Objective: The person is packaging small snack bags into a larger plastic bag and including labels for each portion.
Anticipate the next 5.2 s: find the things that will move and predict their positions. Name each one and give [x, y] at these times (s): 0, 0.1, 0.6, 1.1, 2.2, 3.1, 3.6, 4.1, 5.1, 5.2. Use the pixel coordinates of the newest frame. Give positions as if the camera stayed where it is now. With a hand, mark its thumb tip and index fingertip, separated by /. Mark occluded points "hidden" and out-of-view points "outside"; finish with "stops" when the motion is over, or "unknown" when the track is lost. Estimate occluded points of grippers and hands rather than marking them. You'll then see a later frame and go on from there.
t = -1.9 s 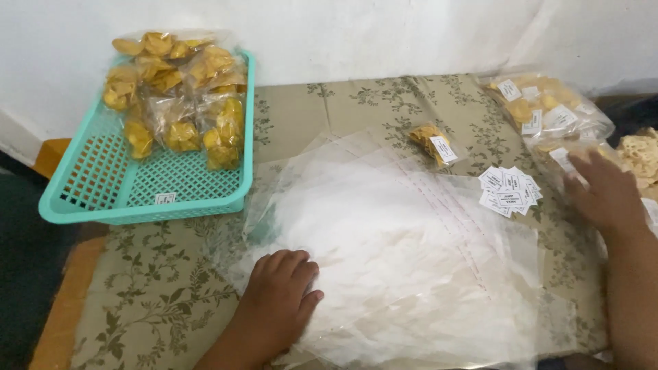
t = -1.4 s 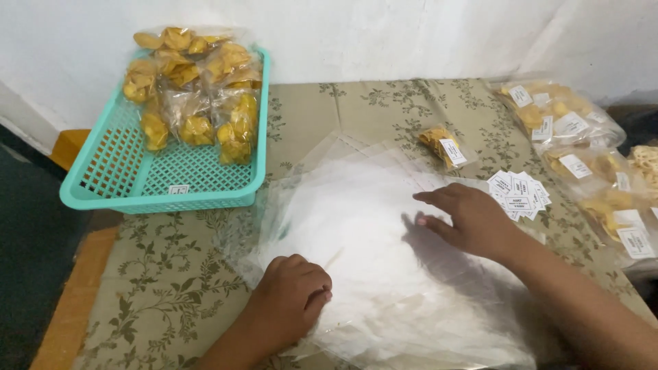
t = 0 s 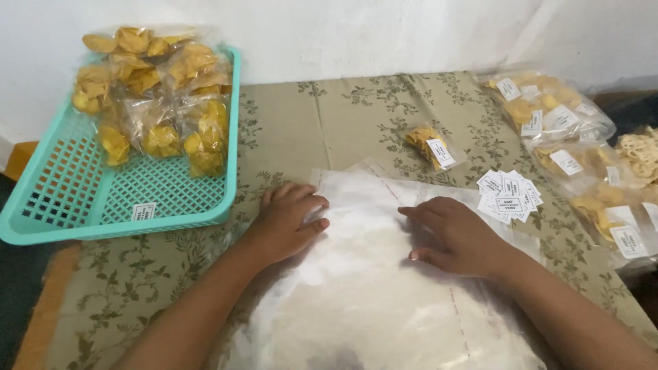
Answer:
left hand: [326, 219]/[326, 203] [326, 217]/[326, 197] [324, 215]/[320, 191] [346, 199]/[346, 174] [317, 207]/[307, 187] [324, 208]/[318, 174] [300, 228]/[280, 197] [332, 223]/[328, 182] [302, 220]/[296, 196] [306, 218]/[299, 196]
right hand: [405, 256]/[401, 211] [409, 252]/[402, 206] [403, 260]/[403, 199] [393, 252]/[402, 207] [396, 233]/[397, 183] [396, 243]/[396, 193] [445, 197]/[447, 170] [434, 202]/[440, 167] [408, 241]/[405, 224] [411, 234]/[407, 223]

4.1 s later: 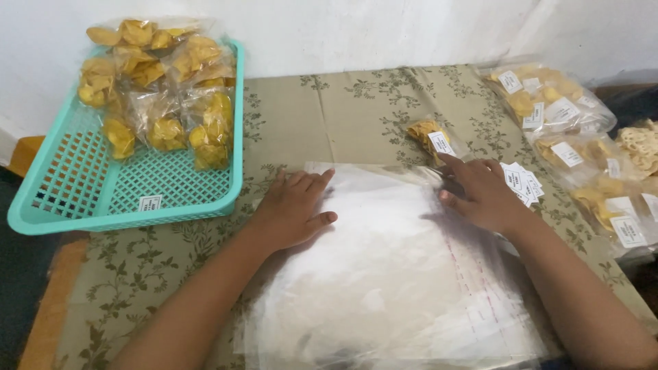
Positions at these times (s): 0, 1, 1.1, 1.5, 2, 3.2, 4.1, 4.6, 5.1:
large clear plastic bag: [380, 262] [371, 268] [371, 268] [378, 269] [360, 267] [366, 282] [372, 285] stops
small labeled bag of yellow chips: [433, 140] [433, 140] [433, 140] [433, 140] [433, 140] [459, 207] [398, 239] [384, 253] [399, 245]
left hand: [335, 212]/[330, 173] [305, 210]/[298, 187] [309, 208]/[302, 186] [331, 225]/[337, 222] [324, 234]/[324, 232] [325, 233]/[324, 222] [341, 239]/[341, 220] [337, 237]/[343, 225] [334, 226]/[337, 221]
right hand: [436, 191]/[442, 158] [410, 230]/[407, 213] [413, 223]/[409, 213] [438, 226]/[417, 175] [459, 155]/[471, 142] [494, 196]/[480, 150] [434, 226]/[424, 180] [401, 266]/[388, 236] [431, 233]/[416, 214]

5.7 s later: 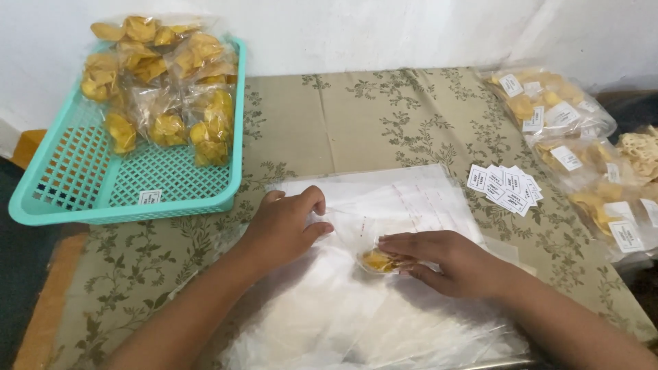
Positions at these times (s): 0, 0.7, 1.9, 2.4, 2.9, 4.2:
large clear plastic bag: [365, 288] [366, 285] [389, 298] [424, 230] [417, 173] [397, 248]
small labeled bag of yellow chips: [387, 260] [400, 251] hidden [381, 213] [403, 142] [339, 227]
left hand: [325, 227]/[323, 215] [340, 244]/[339, 209] [455, 273]/[463, 272] [524, 307]/[571, 351] [271, 133]/[269, 105] [339, 223]/[316, 167]
right hand: [405, 267]/[379, 240] [417, 259]/[401, 230] [400, 288]/[394, 268] [427, 240]/[427, 177] [439, 145]/[420, 103] [356, 229]/[352, 207]

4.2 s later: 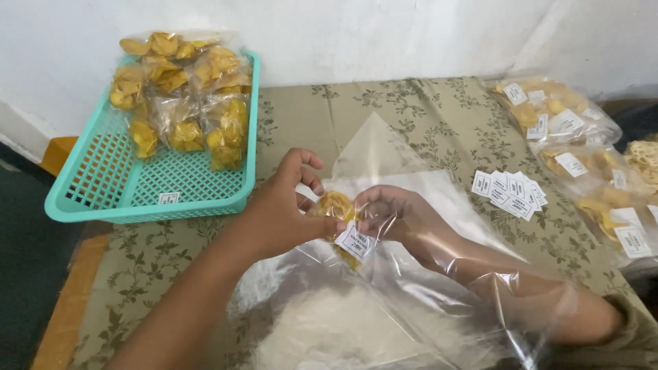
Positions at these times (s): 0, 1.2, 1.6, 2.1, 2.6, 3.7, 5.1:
large clear plastic bag: [401, 252] [407, 261] [403, 258] [405, 265] stops
small labeled bag of yellow chips: [343, 228] [328, 287] stops
small bag of yellow chips: [225, 150] [225, 150] [225, 150] [225, 150] [215, 143] [366, 229] [325, 225]
white printed paper label: hidden hidden hidden [482, 183] [482, 183] [452, 200] [444, 171]
left hand: [344, 223]/[322, 171] [318, 252]/[308, 213] [317, 246]/[307, 200] [212, 136]/[214, 124] [225, 149]/[202, 123] [344, 228]/[383, 212] [327, 243]/[299, 230]
right hand: [360, 230]/[356, 210] [378, 274]/[346, 231] [506, 178]/[502, 186] [479, 174]/[498, 175] [478, 186]/[494, 175] [453, 198]/[447, 199] [462, 165]/[450, 160]

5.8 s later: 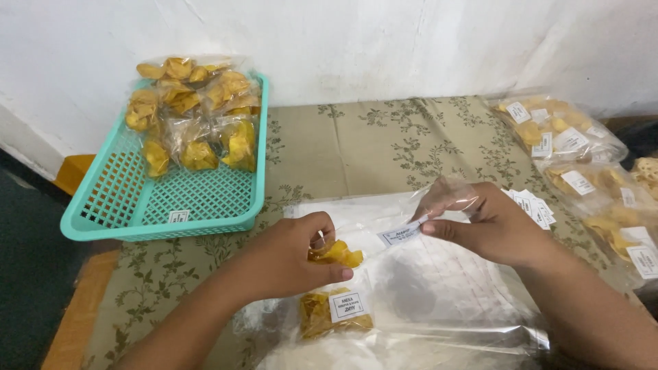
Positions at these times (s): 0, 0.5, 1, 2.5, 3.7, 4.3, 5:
small bag of yellow chips: [337, 253] [340, 252] [341, 247] [350, 228] [362, 276] [555, 227] [559, 271]
white printed paper label: [402, 232] [396, 218] [391, 219] [369, 213] [369, 279] [572, 220] [581, 265]
left hand: [350, 274]/[321, 255] [340, 249]/[339, 240] [331, 231]/[339, 226] [335, 219]/[346, 212] [370, 256]/[386, 254] [358, 252]/[358, 255] [374, 274]/[375, 279]
right hand: [422, 231]/[414, 225] [418, 227]/[407, 206] [412, 207]/[406, 201] [474, 164]/[488, 127] [375, 278]/[372, 239] [576, 191]/[592, 223] [589, 247]/[588, 265]

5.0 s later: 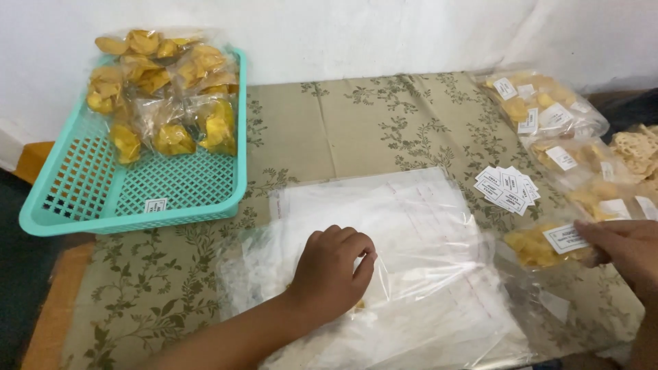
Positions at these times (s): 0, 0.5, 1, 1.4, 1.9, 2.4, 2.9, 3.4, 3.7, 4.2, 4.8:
large clear plastic bag: [411, 277] [409, 275] [409, 270] [408, 269] [409, 262] [390, 244] [388, 241] [382, 238] [382, 238] [388, 257] [393, 264]
small labeled bag of yellow chips: [357, 305] [357, 305] [357, 305] [357, 305] [340, 297] [326, 290] [326, 292] [330, 292] [333, 293] stops
small bag of yellow chips: [545, 245] [516, 249] [560, 191] [524, 244] [479, 240] [428, 219] [456, 245] [416, 215] [374, 209] [341, 241] [328, 242]
white printed paper label: [565, 238] [523, 237] [583, 193] [542, 236] [494, 233] [444, 214] [468, 235] [431, 209] [388, 201] [355, 241] [335, 243]
left hand: [367, 257]/[368, 262] [369, 253]/[372, 259] [366, 253]/[370, 258] [368, 252]/[369, 256] [382, 257]/[371, 238] [324, 228]/[316, 216] [315, 265]/[293, 217] [317, 265]/[303, 220] [321, 265]/[305, 219] [324, 263]/[304, 217] [328, 275]/[312, 223]
right hand: [575, 221]/[572, 239] [529, 219]/[540, 242] [601, 194]/[595, 192] [551, 224]/[551, 229] [512, 223]/[499, 226] [468, 194]/[453, 204] [476, 216]/[469, 225] [439, 208]/[423, 213] [394, 201]/[381, 204] [359, 230]/[348, 228] [362, 252]/[338, 240]

